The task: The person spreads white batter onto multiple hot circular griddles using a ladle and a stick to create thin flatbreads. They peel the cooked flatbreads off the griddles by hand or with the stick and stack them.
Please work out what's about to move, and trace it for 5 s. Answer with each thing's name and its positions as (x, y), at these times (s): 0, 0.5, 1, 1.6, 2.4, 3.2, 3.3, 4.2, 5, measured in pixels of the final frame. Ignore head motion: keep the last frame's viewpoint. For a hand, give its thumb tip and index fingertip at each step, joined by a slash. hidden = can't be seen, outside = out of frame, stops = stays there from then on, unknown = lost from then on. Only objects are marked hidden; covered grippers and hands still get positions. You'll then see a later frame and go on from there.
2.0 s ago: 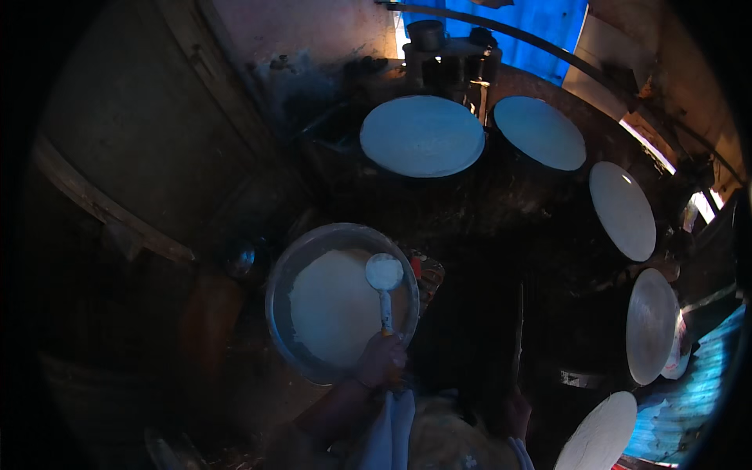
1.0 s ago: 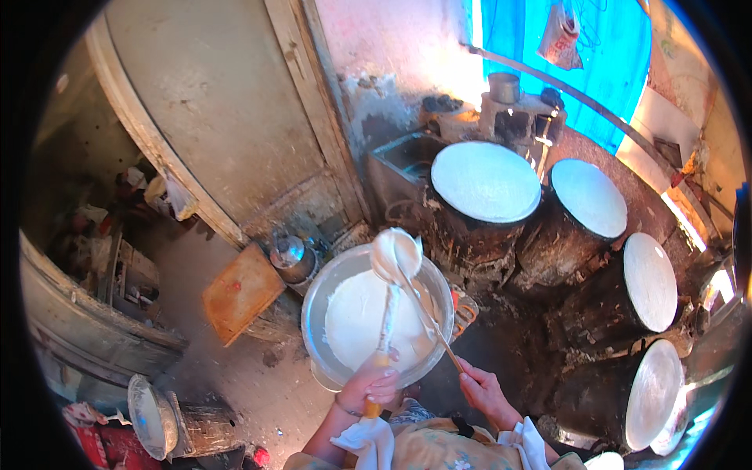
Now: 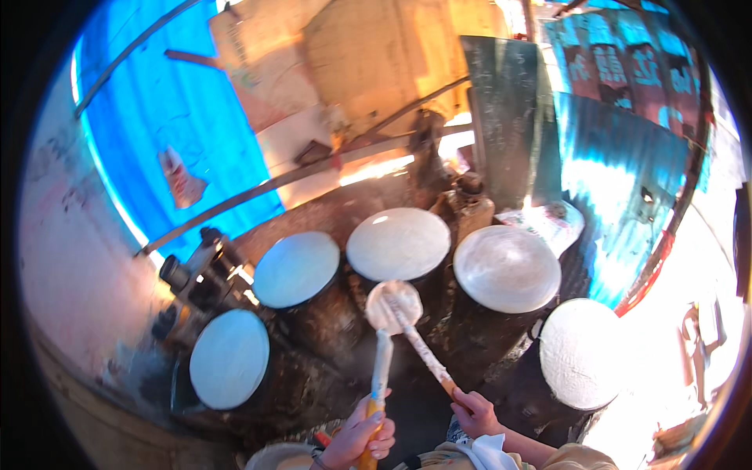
metal ladle with yellow handle: (382, 358) (542, 280) (525, 263) (511, 246) (446, 286) (406, 262) (417, 262) (429, 253) (447, 272)
long flat wooden spreading stick: (425, 352) (545, 306) (528, 293) (536, 281) (519, 263) (506, 279) (525, 256) (492, 265) (525, 267)
left hand: (385, 414)/(394, 395) (536, 308)/(534, 294) (508, 284)/(514, 274) (500, 268)/(502, 260) (437, 316)/(435, 307) (421, 303)/(416, 294) (428, 298)/(424, 290) (440, 291)/(437, 278) (457, 306)/(452, 294)
right hand: (455, 407)/(456, 391) (530, 343)/(534, 338) (521, 310)/(519, 309) (532, 292)/(529, 294) (526, 283)/(526, 284) (539, 288)/(536, 288) (543, 273)/(542, 273) (522, 279)/(520, 279) (544, 290)/(542, 289)

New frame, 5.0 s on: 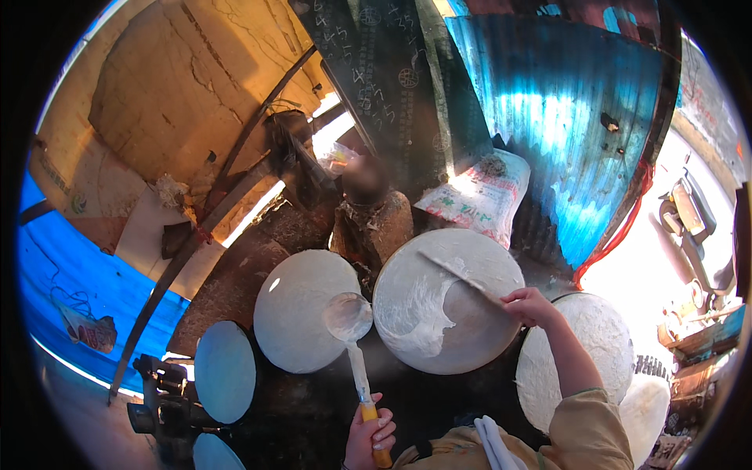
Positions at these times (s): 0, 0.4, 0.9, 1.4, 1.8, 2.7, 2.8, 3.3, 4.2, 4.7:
metal ladle with yellow handle: (358, 370) (325, 424) (312, 450) (318, 437) (333, 425) (377, 408) (387, 407) (377, 400) (423, 351) (411, 333)
long flat wooden spreading stick: (472, 283) (400, 349) (398, 366) (443, 379) (459, 367) (507, 340) (471, 346) (490, 316) (515, 329) (491, 319)
left hand: (386, 419)/(377, 395) (354, 465)/(347, 443) outside/(336, 468) outside/(338, 454) (347, 466)/(353, 447) (380, 450)/(394, 434) (385, 448)/(400, 433) (376, 444)/(386, 429) (443, 400)/(447, 395) (425, 377)/(432, 370)
right hand: (507, 309)/(504, 305) (408, 376)/(405, 365) (397, 384)/(397, 388) (448, 406)/(448, 399) (480, 410)/(482, 401) (496, 365)/(500, 353) (465, 366)/(467, 355) (493, 338)/(493, 329) (511, 356)/(504, 347) (503, 353)/(494, 343)

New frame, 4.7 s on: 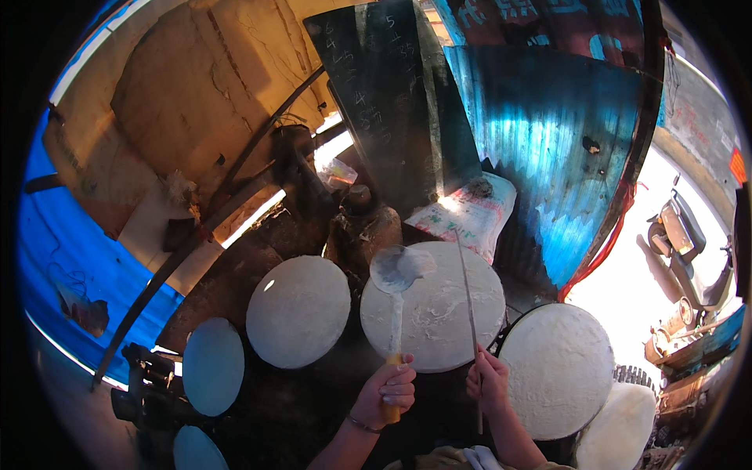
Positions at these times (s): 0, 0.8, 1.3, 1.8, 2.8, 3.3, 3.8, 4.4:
metal ladle with yellow handle: (396, 323) (289, 433) (299, 423) (428, 401) (405, 457) (400, 464) (408, 464) (375, 466)
long flat wooden spreading stick: (471, 320) (528, 282) (451, 365) (612, 407) (506, 450) (630, 386) (623, 312) (702, 341)
thin round white flatbread: (556, 370) (556, 370) (556, 370) (556, 370) (556, 370) (556, 370) (554, 368) (587, 401)
left hand: (408, 365)/(414, 358) outside/(309, 469) (300, 454)/(303, 456) (428, 438)/(440, 439) outside outside outside outside
right hand: (482, 351)/(474, 343) (531, 309)/(533, 307) (456, 414)/(469, 397) (599, 428)/(591, 430) outside (604, 407)/(602, 414) (605, 369)/(606, 374) (664, 392)/(665, 394)

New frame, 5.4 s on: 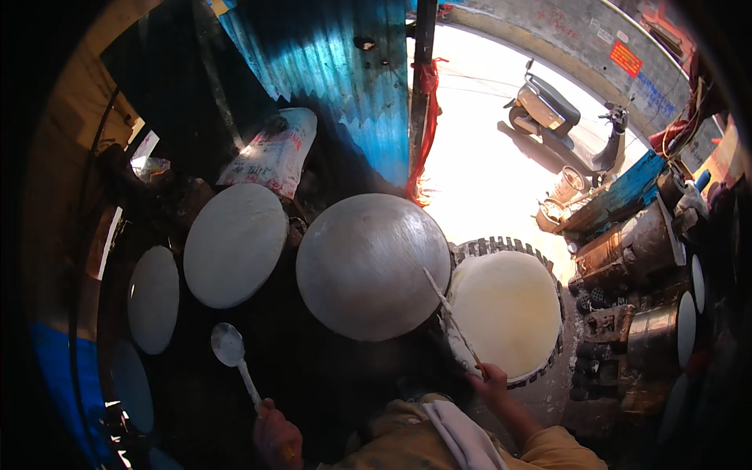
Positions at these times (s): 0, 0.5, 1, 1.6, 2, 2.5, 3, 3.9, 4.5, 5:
metal ladle with yellow handle: (248, 381) outside outside outside outside (280, 404) (461, 256) (410, 214) (335, 291) (329, 276)
long flat wooden spreading stick: (456, 327) (321, 368) (311, 452) outside outside (356, 347) (475, 277) (453, 245) (436, 231) (391, 243)
left hand: (267, 407)/(266, 403) outside outside outside outside (323, 467)/(311, 428) (459, 299)/(455, 273) (406, 250)/(406, 229) (341, 340)/(335, 321) (354, 343)/(349, 325)
right hand: (475, 370)/(479, 368) (384, 388)/(381, 381) (346, 450)/(338, 444) outside outside (398, 398)/(397, 391) (468, 330)/(469, 325) (442, 283)/(442, 283) (447, 265)/(448, 264) (443, 277)/(442, 273)

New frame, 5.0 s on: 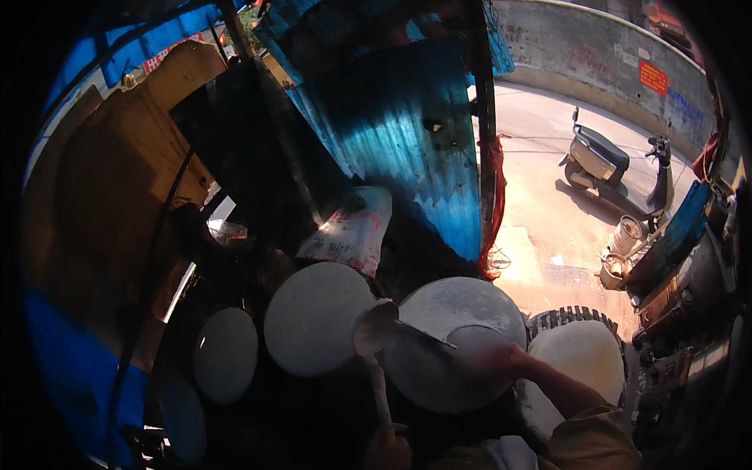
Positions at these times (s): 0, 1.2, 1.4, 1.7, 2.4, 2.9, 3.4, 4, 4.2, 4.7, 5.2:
metal ladle with yellow handle: (378, 385) (314, 418) (330, 406) (337, 407) (365, 417) (350, 467) outside outside outside (381, 462) (406, 455)
long flat wooden spreading stick: (432, 341) (452, 340) (446, 364) (440, 332) (494, 373) (451, 394) (482, 400) (514, 386) (491, 398) (516, 351) (475, 357)
left hand: (406, 439)/(400, 424) (367, 466)/(355, 445) (375, 452)/(366, 436) (378, 454)/(376, 431) (400, 459)/(395, 440) outside outside outside outside outside outside
right hand: (486, 362)/(484, 358) (498, 337)/(494, 334) (497, 363)/(495, 363) (491, 336)/(489, 335) (549, 361)/(542, 358) (495, 409)/(486, 403) (481, 433)/(479, 443) (509, 418)/(507, 419) (508, 436)/(504, 432) (526, 385)/(523, 381) (479, 381)/(481, 368)

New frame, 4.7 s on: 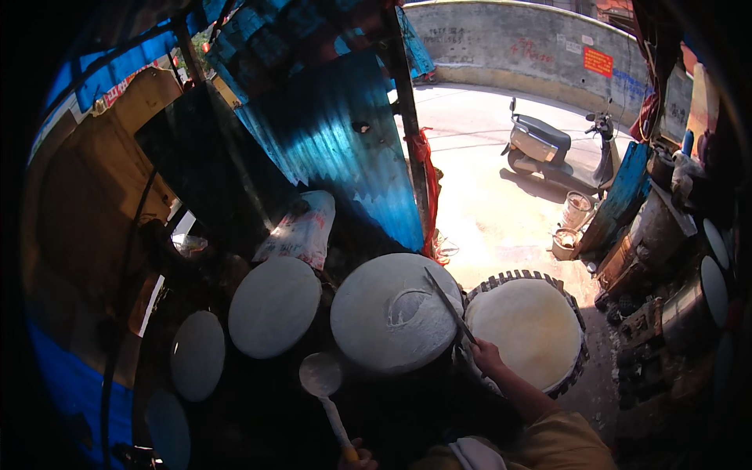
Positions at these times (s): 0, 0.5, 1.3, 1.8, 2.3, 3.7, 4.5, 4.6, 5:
metal ladle with yellow handle: (334, 417) (355, 409) (349, 388) (394, 351) (359, 341) (383, 405) (341, 390) (367, 362) (439, 315)
long flat wooden spreading stick: (455, 314) (413, 322) (438, 320) (437, 332) (367, 305) (420, 398) (458, 343) (484, 317) (477, 313)
left hand: (361, 455)/(359, 439) (372, 452)/(375, 434) (366, 437)/(371, 422) (426, 372)/(422, 373) (372, 364)/(376, 355) (415, 452)/(410, 443) (364, 433)/(369, 422) (385, 410)/(389, 401) (452, 350)/(447, 344)
right hand: (472, 345)/(469, 342) (421, 343)/(423, 332) (462, 343)/(455, 338) (450, 378)/(446, 369) (410, 357)/(408, 339) (451, 438)/(451, 425) (488, 377)/(488, 364) (493, 359)/(497, 346) (481, 350)/(484, 340)

